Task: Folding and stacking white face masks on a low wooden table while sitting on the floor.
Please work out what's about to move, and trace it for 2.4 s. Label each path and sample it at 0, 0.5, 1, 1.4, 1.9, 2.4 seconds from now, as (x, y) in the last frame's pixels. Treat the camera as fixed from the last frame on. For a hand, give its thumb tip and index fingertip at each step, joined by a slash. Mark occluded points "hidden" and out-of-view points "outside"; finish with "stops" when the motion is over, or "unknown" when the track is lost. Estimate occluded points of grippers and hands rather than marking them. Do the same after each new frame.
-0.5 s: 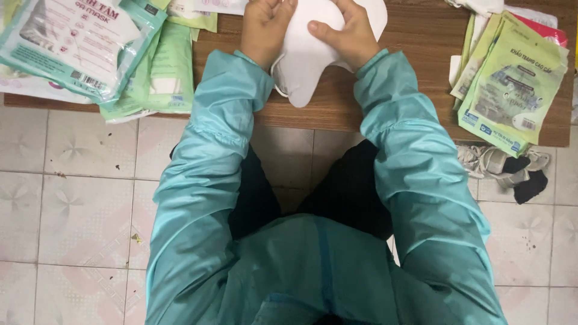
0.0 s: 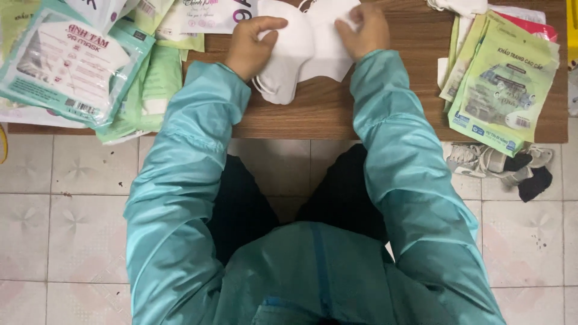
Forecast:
stack of white face masks: (282, 59) (282, 57) (282, 67) (291, 81) (288, 75) (288, 75)
stack of white face masks: (331, 38) (336, 27) (357, 18) (357, 18) (347, 19) (344, 32)
white face mask: hidden hidden (332, 49) (308, 60) (302, 58) (301, 59)
left hand: (274, 35)/(285, 24) (276, 39)/(287, 30) (287, 22)/(286, 46) (298, 44)/(301, 46) (295, 41)/(296, 41) (293, 42)/(295, 41)
right hand: (337, 25)/(350, 16) (346, 35)/(358, 10) (348, 30)/(344, 14) (321, 37)/(320, 30) (332, 34)/(342, 25) (341, 40)/(371, 11)

